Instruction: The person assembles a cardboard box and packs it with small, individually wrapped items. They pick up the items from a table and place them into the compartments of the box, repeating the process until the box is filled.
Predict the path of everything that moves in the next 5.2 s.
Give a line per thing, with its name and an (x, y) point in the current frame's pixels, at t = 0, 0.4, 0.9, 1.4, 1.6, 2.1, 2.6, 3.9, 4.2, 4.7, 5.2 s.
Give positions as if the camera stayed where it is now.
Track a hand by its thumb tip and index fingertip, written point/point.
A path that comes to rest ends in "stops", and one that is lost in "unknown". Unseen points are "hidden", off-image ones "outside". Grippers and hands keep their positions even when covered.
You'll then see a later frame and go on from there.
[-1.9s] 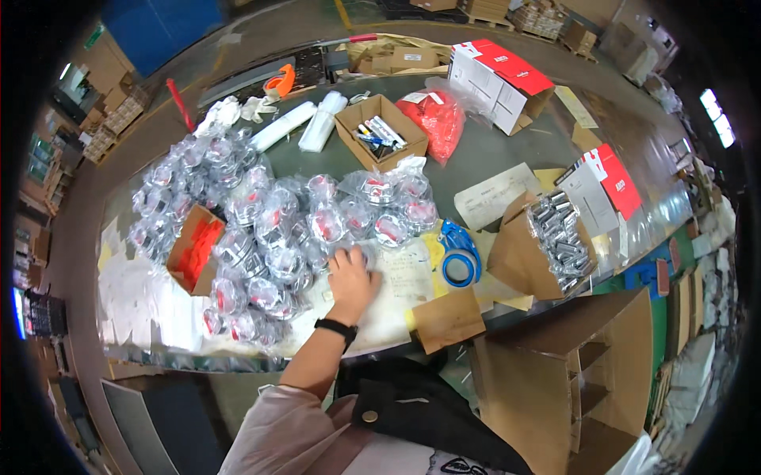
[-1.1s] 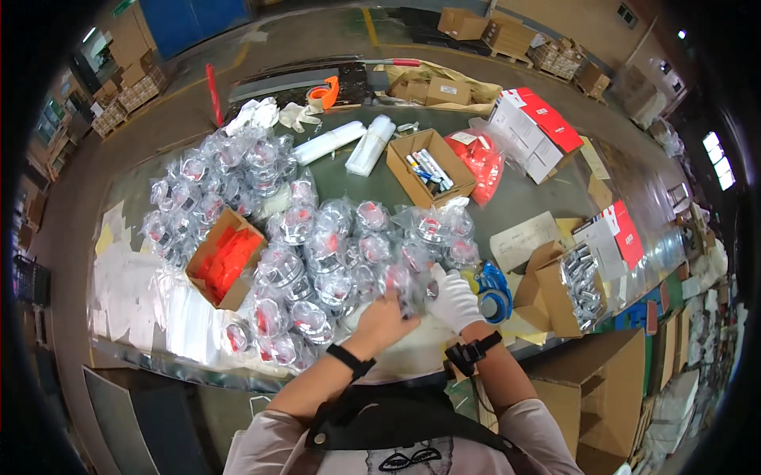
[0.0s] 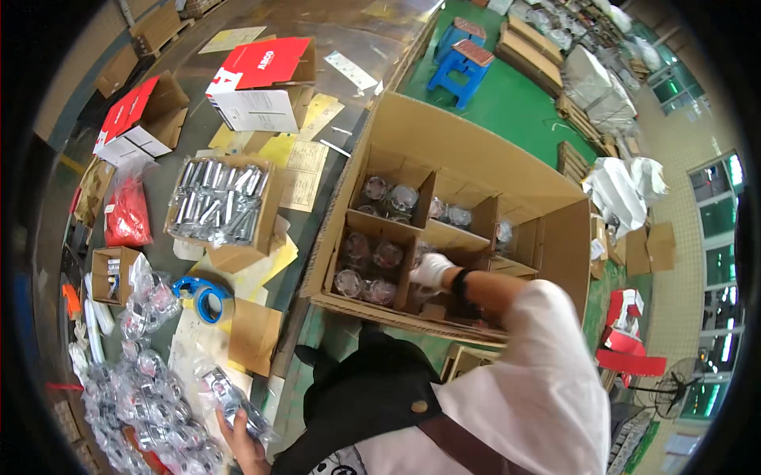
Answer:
plastic-wrapped chrome part: (423, 264) (411, 269) (426, 282) stops
plastic-wrapped chrome part: (232, 401) (251, 408) (439, 262) (449, 252) (447, 297) (426, 306) (443, 290) stops
left hand: (239, 414)/(219, 402) (277, 436)/(226, 407) (442, 283)/(421, 246) (448, 257)/(403, 230) (413, 273)/(383, 235) (267, 384)/(263, 367) (276, 412)/(272, 396) (280, 443)/(279, 431) (244, 429)/(245, 417) (188, 426)/(172, 432) (200, 418)/(190, 418)
right hand: (409, 280)/(424, 278) (407, 296)/(418, 290) (448, 262)/(447, 256) (432, 251)/(418, 245) (441, 296)/(438, 291) (416, 296)/(415, 297) (380, 286)/(380, 285) (383, 250)/(385, 249) (388, 262)/(387, 256) unknown

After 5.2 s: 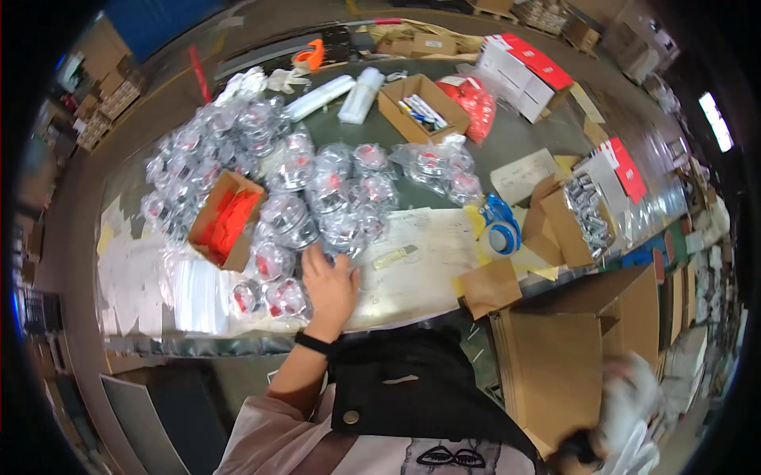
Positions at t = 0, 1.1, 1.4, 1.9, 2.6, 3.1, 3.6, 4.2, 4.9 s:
plastic-wrapped chrome part: (323, 255) (337, 287) (390, 300) (622, 421) (538, 390) (545, 392) (554, 394) stops
plastic-wrapped chrome part: (287, 298) (288, 305) (301, 310) (482, 336) (555, 380) (596, 412) (539, 410) (552, 410) (552, 410)
large cardboard box with dividers: (577, 356) (577, 356) (577, 356) (577, 356) (577, 356) (577, 356) (577, 356) (591, 366) (570, 346)
left hand: (351, 272)/(345, 260) (317, 330)/(295, 310) (302, 334)/(298, 314) (477, 351)/(471, 322) (533, 422)/(536, 401) (594, 420)/(586, 418) (532, 418)/(537, 404) (621, 432)/(610, 430) (504, 372)/(504, 370)
right hand: (617, 377)/(620, 358) (356, 308)/(346, 284) (403, 317)/(389, 284) (625, 431)/(624, 419) (526, 401)/(529, 397) unknown

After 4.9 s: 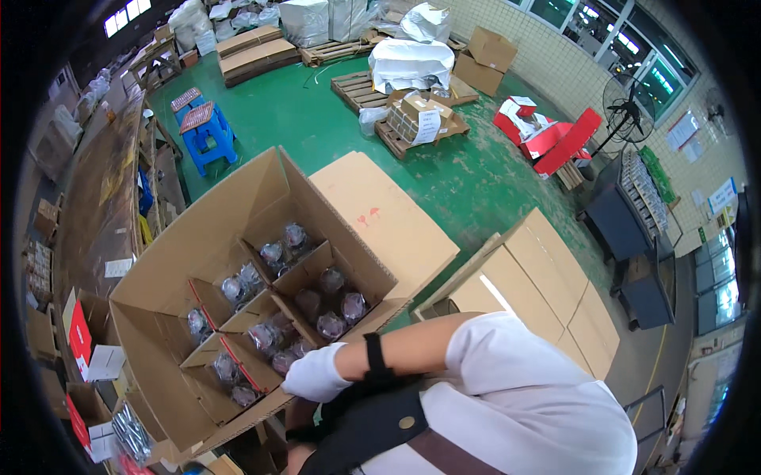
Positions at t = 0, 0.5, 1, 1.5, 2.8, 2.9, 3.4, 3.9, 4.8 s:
large cardboard box with dividers: (256, 309) (269, 319) (264, 306) (259, 307) (244, 317) stops
bunch of wrapped metal tubes: hidden hidden hidden hidden (136, 432) (138, 431) (100, 398) (107, 393) (233, 276)
bunch of wrapped metal tubes: hidden hidden hidden hidden hidden hidden (136, 453) (149, 440) (132, 444)
left hand: (312, 389)/(311, 383) (331, 395)/(326, 390) (280, 436)/(251, 420) (265, 404)/(262, 404) outside outside (138, 456)/(137, 458) (154, 444)/(141, 449) (132, 451)/(135, 427)
right hand: (312, 393)/(307, 390) (350, 421)/(329, 411) (344, 379)/(331, 379) (368, 324)/(359, 316) (141, 428)/(141, 432) (144, 425)/(142, 431) (99, 402)/(97, 401) (98, 390)/(95, 383) (221, 259)/(224, 256)

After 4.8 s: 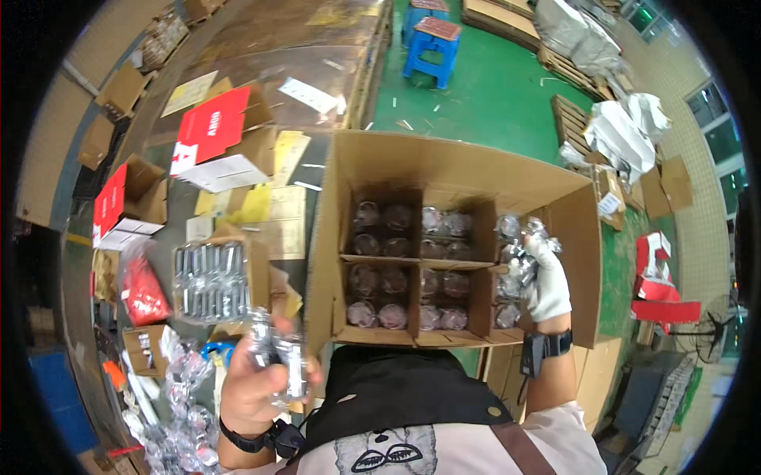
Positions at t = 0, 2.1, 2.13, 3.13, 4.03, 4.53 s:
bunch of wrapped metal tubes: (523, 255) (442, 241) (440, 243) (441, 259) hidden hidden
bunch of wrapped metal tubes: (277, 354) hidden hidden (380, 249) (362, 250) hidden
left hand: (280, 372)/(286, 324) (369, 215)/(368, 207) (366, 217)/(365, 210) (382, 247)/(378, 245) (361, 254)/(357, 252) (233, 333)/(244, 334)
right hand: (530, 236)/(524, 230) (438, 246)/(438, 247) (436, 247)/(437, 246) (446, 260)/(446, 262) (496, 262)/(493, 262) (254, 267)/(238, 262)

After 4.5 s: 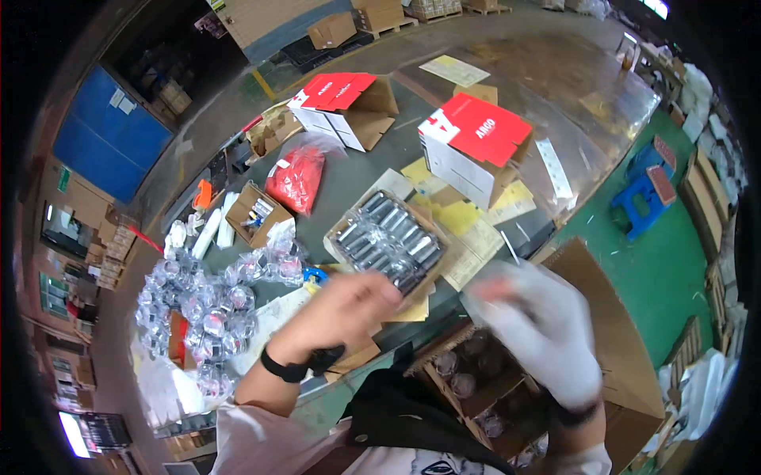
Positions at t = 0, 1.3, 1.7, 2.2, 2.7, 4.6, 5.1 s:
bunch of wrapped metal tubes: hidden (390, 209) (412, 214) (591, 357) (603, 447) outside (589, 472)
bunch of wrapped metal tubes: hidden hidden hidden (431, 252) (416, 249) (470, 345) (447, 341)
left hand: (403, 314)/(402, 319) (333, 309)/(342, 309) (340, 303)/(347, 303) (434, 262)/(422, 242) (426, 259)/(408, 241) (476, 355)/(472, 349) (453, 326)/(458, 320)
right hand: (502, 307)/(490, 289) (408, 211)/(399, 209) (422, 215)/(413, 207) (583, 366)/(600, 328) (600, 443)/(600, 427) outside/(583, 474) (591, 472)/(593, 464)

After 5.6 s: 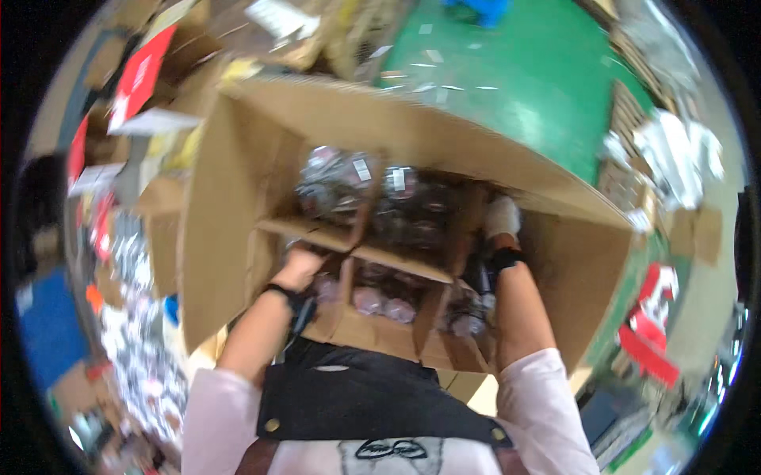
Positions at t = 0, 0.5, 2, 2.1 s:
bunch of wrapped metal tubes: (497, 208) (500, 214) (507, 237) (512, 237)
bunch of wrapped metal tubes: (303, 253) (299, 266) stops
left hand: (332, 249)/(330, 239) (336, 257)/(332, 245) (297, 283)/(304, 274) (292, 281)/(301, 269)
right hand: (487, 203)/(491, 203) (483, 210)/(488, 209) (471, 239)/(472, 236) (471, 240)/(471, 237)

